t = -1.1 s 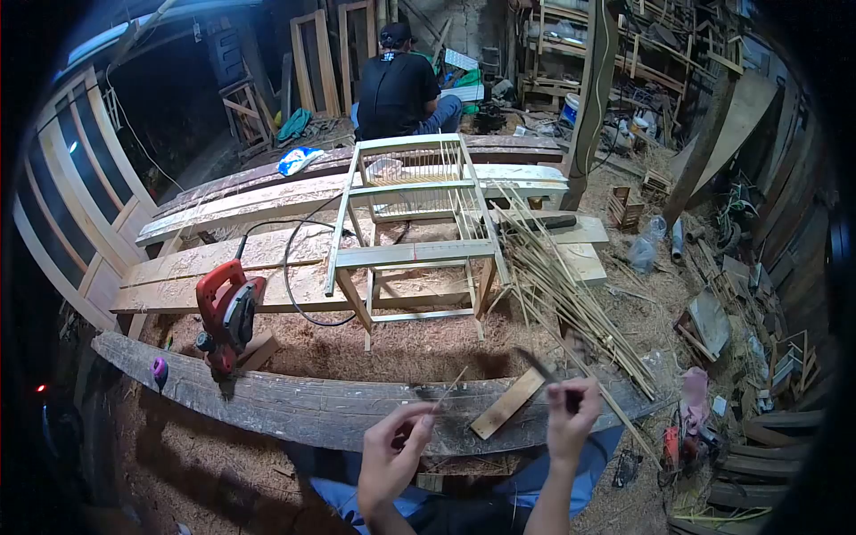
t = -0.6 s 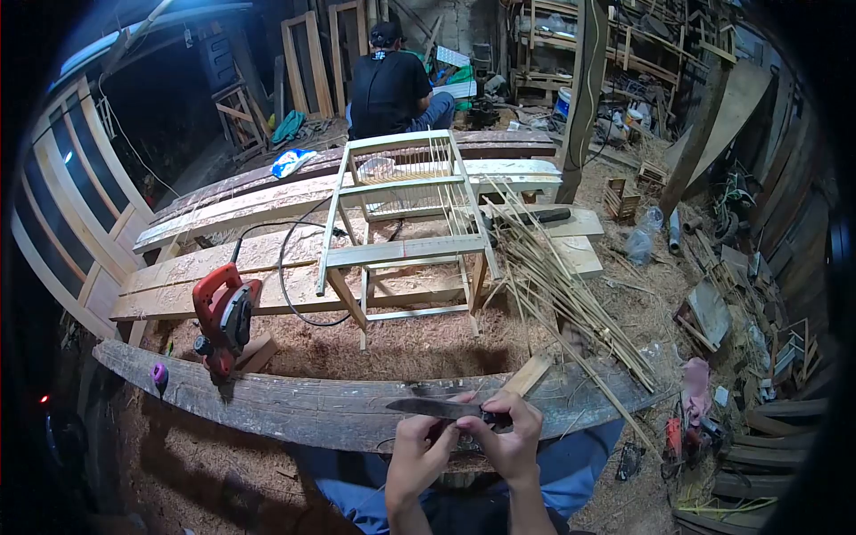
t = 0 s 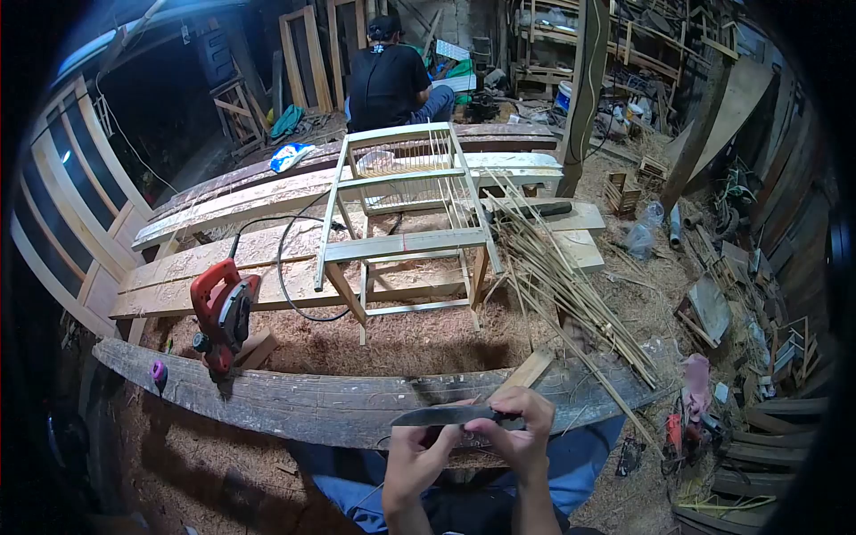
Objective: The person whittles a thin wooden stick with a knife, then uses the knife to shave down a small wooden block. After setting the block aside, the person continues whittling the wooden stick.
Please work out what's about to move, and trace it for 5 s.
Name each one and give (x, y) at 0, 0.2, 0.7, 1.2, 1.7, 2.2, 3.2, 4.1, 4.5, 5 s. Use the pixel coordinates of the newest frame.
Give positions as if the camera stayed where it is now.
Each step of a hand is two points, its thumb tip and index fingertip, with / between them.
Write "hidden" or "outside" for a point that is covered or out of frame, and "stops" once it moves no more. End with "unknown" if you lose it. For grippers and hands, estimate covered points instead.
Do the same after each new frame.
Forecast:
dark-bladed knife: (457, 416) (466, 410) (460, 412) (544, 360) (451, 415) (552, 361) (516, 382) (466, 409) (542, 373) (484, 413)
thin wooden stick: hidden hidden hidden (451, 437) (445, 430) (440, 424) (433, 398) (444, 409) (449, 414) (456, 410)
left hand: (457, 417)/(464, 399) (456, 418)/(464, 400) (454, 415)/(462, 397) (451, 437)/(467, 412) (458, 413)/(465, 395) (437, 429)/(449, 407) (438, 400)/(442, 379) (459, 411)/(470, 396) (453, 423)/(468, 402) (464, 412)/(473, 388)
right hand: (462, 424)/(498, 407) (474, 416)/(507, 400) (469, 420)/(503, 404) (542, 369)/(562, 374) (460, 425)/(495, 408) (553, 369)/(570, 373) (521, 388)/(538, 384) (473, 415)/(505, 402) (540, 381)/(559, 381) (496, 416)/(518, 409)

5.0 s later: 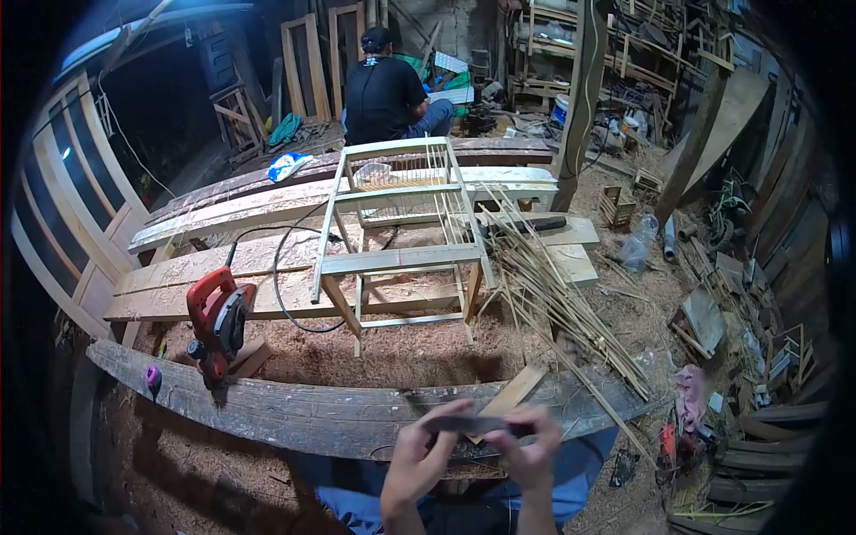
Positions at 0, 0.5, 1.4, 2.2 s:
dark-bladed knife: (477, 425) (504, 401) (531, 386) (451, 418)
right hand: (489, 428)/(510, 421) (497, 394)/(511, 400) (531, 392)/(543, 396) (459, 427)/(487, 413)

